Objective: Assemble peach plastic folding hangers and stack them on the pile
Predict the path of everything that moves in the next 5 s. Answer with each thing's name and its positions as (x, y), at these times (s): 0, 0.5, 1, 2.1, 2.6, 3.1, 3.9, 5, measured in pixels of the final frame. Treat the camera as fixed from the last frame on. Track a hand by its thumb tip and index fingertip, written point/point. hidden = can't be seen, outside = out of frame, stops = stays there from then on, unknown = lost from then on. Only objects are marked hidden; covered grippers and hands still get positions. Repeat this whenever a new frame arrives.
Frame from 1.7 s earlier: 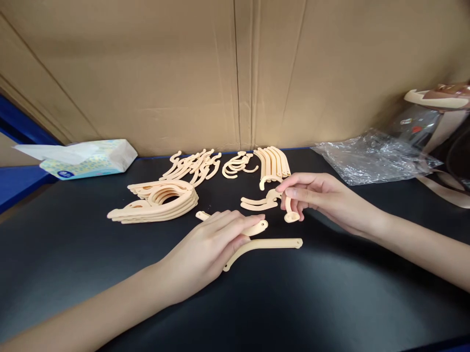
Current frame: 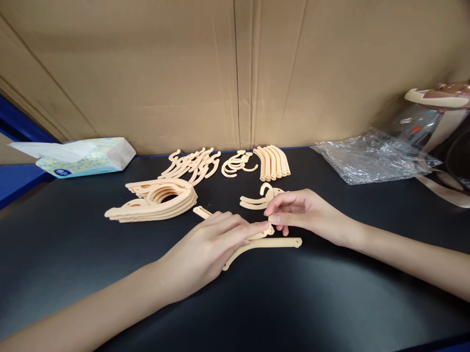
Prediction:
right hand: (269, 220)/(266, 219) (268, 217)/(267, 219) (266, 223)/(268, 226) (269, 214)/(263, 214) (270, 216)/(261, 210) (270, 219)/(267, 216) (271, 219)/(265, 219) (268, 217)/(266, 223)

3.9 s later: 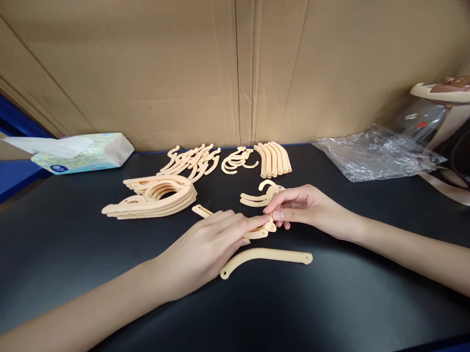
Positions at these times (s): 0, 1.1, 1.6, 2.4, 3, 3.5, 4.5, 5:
peach plastic hanger hook: (275, 192) (278, 190) (282, 188) (281, 187) (282, 187) (281, 188) (268, 189) (241, 187)
long curved peach hanger arm: (234, 230) (228, 226) (225, 225) (224, 224) (224, 224) (224, 225) (228, 241) (198, 256)
left hand: (244, 237)/(269, 219) (241, 235)/(267, 225) (235, 231)/(264, 222) (236, 233)/(262, 218) (235, 232)/(263, 218) (236, 233)/(265, 219) (249, 241)/(259, 223) (238, 237)/(252, 221)
right hand: (271, 217)/(266, 217) (268, 214)/(267, 220) (270, 212)/(268, 220) (268, 210)/(264, 216) (267, 210)/(264, 219) (265, 213)/(263, 219) (263, 225)/(253, 217) (262, 280)/(258, 250)

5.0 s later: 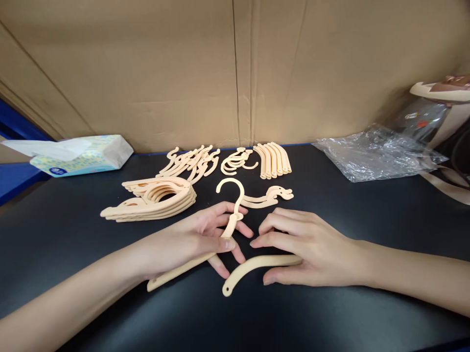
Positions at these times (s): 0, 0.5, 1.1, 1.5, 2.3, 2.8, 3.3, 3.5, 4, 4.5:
peach plastic hanger hook: (241, 189) (241, 188) (244, 193) (244, 194) (247, 198) (247, 194) (247, 196) stops
long curved peach hanger arm: (198, 260) (197, 261) (196, 264) (195, 264) (197, 269) (197, 266) (195, 268) (195, 269) (194, 269) (196, 264)
long curved peach hanger arm: (264, 260) (265, 244) (272, 240) (271, 239) (273, 240) (273, 241) (274, 236) (274, 235) (273, 237) (274, 242)
left hand: (238, 240)/(252, 224) (245, 220)/(253, 227) (243, 218)/(255, 225) (243, 218)/(254, 222) (248, 230)/(255, 237) (247, 227)/(255, 234) (247, 229)/(256, 230) (247, 230)/(256, 230) (247, 232)/(255, 236) (247, 230)/(256, 234)
right hand: (264, 284)/(258, 253) (268, 243)/(265, 247) (269, 248)/(265, 238) (267, 246)/(261, 240) (266, 248)/(275, 246) (266, 249)/(272, 247) (265, 244)/(274, 242) (265, 241)/(276, 240) (265, 246)/(276, 244) (267, 247)/(280, 248)

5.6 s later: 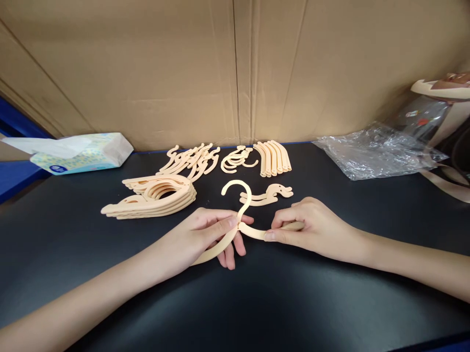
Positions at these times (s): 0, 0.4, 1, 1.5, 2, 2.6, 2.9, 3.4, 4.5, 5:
peach plastic hanger hook: (248, 191) (249, 191) (250, 192) (250, 195) (247, 200) (246, 205) (247, 203) (247, 204) (263, 189) (262, 189)
long curved peach hanger arm: (201, 258) (201, 258) (202, 259) (207, 264) (212, 269) (232, 272) (245, 258) (249, 254) (270, 229) (268, 231)
long curved peach hanger arm: (275, 233) (275, 234) (273, 208) (259, 200) (257, 204) (254, 204) (258, 200) (259, 199) (271, 182) (271, 183)
left hand: (247, 219)/(256, 231) (248, 221)/(256, 235) (247, 219)/(243, 255) (252, 237)/(253, 256) (255, 240)/(257, 257) (243, 236)/(260, 244) (227, 249)/(224, 250) (222, 251)/(212, 265) (238, 228)/(253, 203) (234, 224)/(252, 210)
right hand: (263, 238)/(279, 243) (264, 244)/(274, 235) (275, 224)/(265, 224) (272, 237)/(252, 224) (267, 244)/(256, 232) (265, 251)/(270, 229) (268, 222)/(274, 219) (270, 218)/(275, 217) (287, 196)/(286, 196) (285, 197)/(286, 199)

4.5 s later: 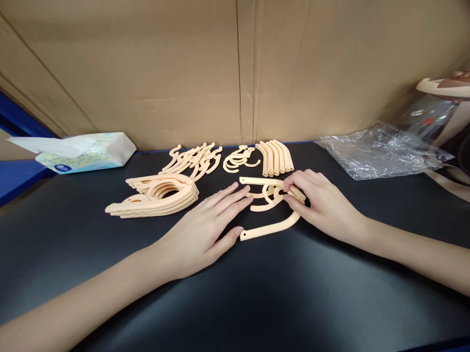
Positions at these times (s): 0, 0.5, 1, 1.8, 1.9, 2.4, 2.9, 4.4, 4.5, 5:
peach plastic hanger hook: (265, 189) (264, 189) (265, 194) (264, 196) (264, 197) (265, 197) (267, 196) (277, 194) stops
long curved peach hanger arm: (272, 229) (271, 230) (270, 230) (270, 227) (270, 227) (273, 224) (275, 222) (277, 214) stops
short notched peach hanger end piece: (262, 208) (260, 207) (253, 205) (250, 206) (249, 206) (243, 207) (245, 218) (238, 219) (235, 224) (234, 229)
short notched peach hanger end piece: (259, 196) (257, 195) (256, 197) hidden hidden hidden (233, 205) hidden hidden hidden
left hand: (240, 227)/(256, 202) (236, 223)/(255, 209) (237, 226)/(256, 213) (246, 230)/(255, 209) (247, 232)/(254, 209) (242, 225)/(249, 211) (241, 224)/(247, 209) (226, 214)/(241, 208) (232, 217)/(237, 212) (242, 227)/(231, 228)
right hand: (289, 195)/(289, 196) (288, 196)/(289, 198) (284, 196)/(288, 196) (284, 197)/(281, 192) (284, 197)/(280, 192) (284, 194)/(280, 191) (285, 194)/(281, 190) (284, 215)/(282, 221) (284, 215)/(283, 221) (281, 214)/(274, 215)

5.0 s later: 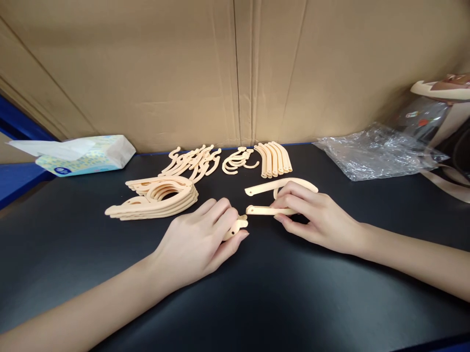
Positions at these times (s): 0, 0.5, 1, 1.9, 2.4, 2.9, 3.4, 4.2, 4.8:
peach plastic hanger hook: (276, 192) (272, 192) (271, 190) (268, 193) (267, 195) (266, 198) (265, 202) (264, 205) (262, 207)
long curved peach hanger arm: (275, 211) (273, 213) (270, 215) (271, 221) (272, 225) (271, 229) (270, 233) stops
long curved peach hanger arm: (281, 183) (278, 183) (276, 181) (274, 183) (271, 185) (271, 188) (271, 192) (269, 196) (267, 197)
short notched peach hanger end piece: (233, 230) (229, 223) (231, 223) (233, 229) (237, 235) (235, 239) (237, 240) (239, 243) (240, 245)
left hand: (241, 228)/(230, 228) (238, 223)/(229, 219) (232, 224)/(228, 232) (253, 234)/(228, 234) (253, 240)/(233, 233) (250, 241)/(228, 238) (248, 244)/(224, 243) (248, 245)/(225, 245) (248, 246)/(227, 247)
right hand: (280, 215)/(273, 216) (278, 218)/(270, 216) (279, 221)/(269, 220) (277, 223)/(272, 225) (276, 228)/(274, 229) (276, 231)/(272, 231) (277, 234)/(275, 238) (277, 236)/(276, 240) (277, 236)/(277, 242)

